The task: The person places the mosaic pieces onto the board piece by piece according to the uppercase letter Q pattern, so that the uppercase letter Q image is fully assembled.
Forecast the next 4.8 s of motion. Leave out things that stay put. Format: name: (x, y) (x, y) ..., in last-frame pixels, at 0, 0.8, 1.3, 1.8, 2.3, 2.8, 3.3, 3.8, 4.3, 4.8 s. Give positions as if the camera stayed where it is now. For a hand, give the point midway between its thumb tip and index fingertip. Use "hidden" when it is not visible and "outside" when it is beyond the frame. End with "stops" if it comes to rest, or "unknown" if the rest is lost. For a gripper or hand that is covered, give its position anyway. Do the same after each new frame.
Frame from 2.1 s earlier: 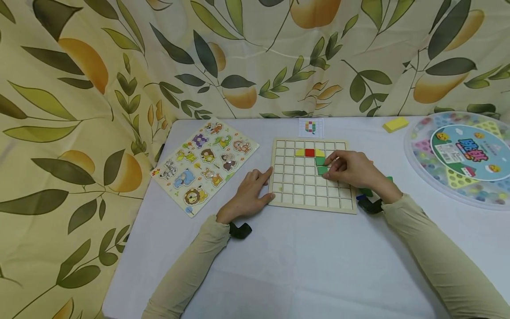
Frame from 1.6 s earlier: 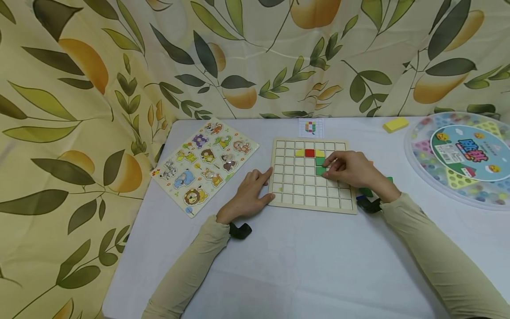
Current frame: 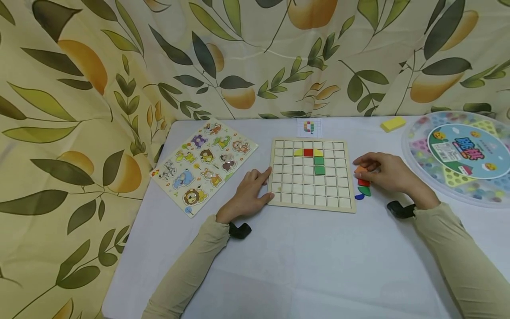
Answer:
orange square tile: hidden hidden (373, 177) (373, 177) (373, 176) (367, 176) (368, 169) (344, 162) (319, 158) (303, 160)
right hand: (363, 169) (364, 169) (367, 163) (373, 163) (379, 173) (376, 175) (374, 170) (352, 159) (329, 158) (313, 160)

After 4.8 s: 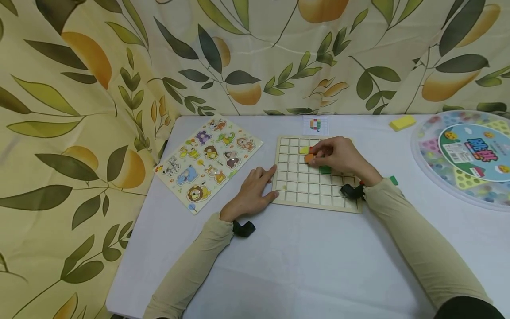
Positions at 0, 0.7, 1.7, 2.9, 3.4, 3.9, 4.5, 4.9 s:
right hand: (319, 159) (315, 159) (330, 155) (331, 159) (363, 158) (375, 168) (375, 170) (370, 162)

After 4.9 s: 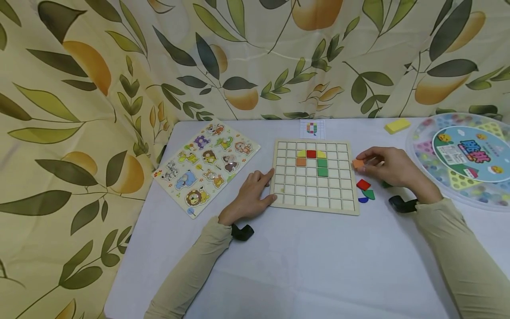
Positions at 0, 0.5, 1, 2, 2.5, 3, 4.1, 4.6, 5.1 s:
orange square tile: (359, 165) (339, 163) (322, 165) (304, 170) stops
right hand: (366, 165) (347, 163) (332, 167) (313, 172) (312, 171) (311, 172) (364, 174) (378, 190) (379, 195)

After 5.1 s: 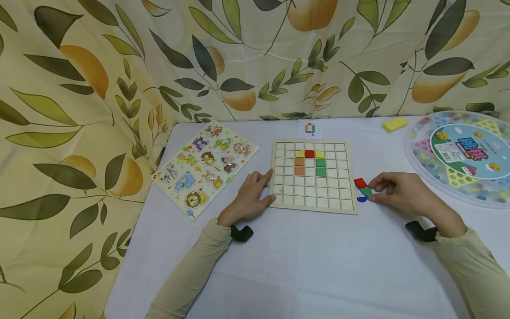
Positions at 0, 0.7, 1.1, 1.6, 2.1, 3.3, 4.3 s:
green quarter-circle tile: (367, 191) (366, 183) (358, 177) (333, 175) (316, 174) (301, 179) (299, 179)
right hand: (377, 194) (378, 184) (371, 179) (345, 176) (329, 176) (313, 182) (312, 182)

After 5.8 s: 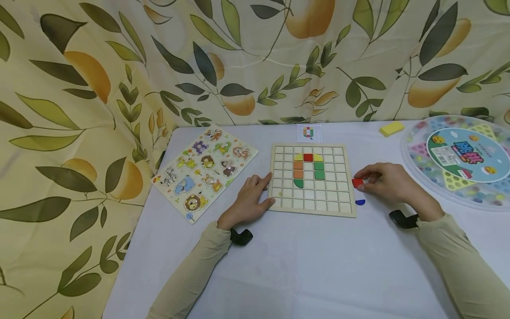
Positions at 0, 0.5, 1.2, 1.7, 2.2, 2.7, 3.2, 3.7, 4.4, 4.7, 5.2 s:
red square tile: (358, 183) (358, 184) (350, 175) (330, 177) (319, 179) (312, 183) stops
right hand: (366, 183) (367, 185) (359, 176) (340, 178) (329, 181) (321, 184) (317, 185) (319, 185) (349, 178) (373, 176) (388, 184)

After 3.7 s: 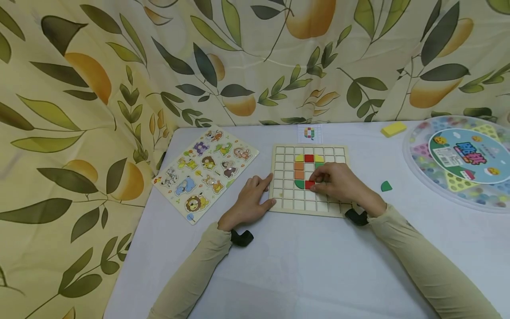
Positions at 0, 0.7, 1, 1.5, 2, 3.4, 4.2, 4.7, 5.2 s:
green quarter-circle tile: (386, 186) (386, 185) (386, 184) (386, 183) (382, 184) (371, 185) (351, 179) (340, 180) (328, 183)
right hand: (320, 186) (350, 179) (374, 177) (390, 185) (385, 185) (376, 185) (357, 180) (346, 182) (335, 185)

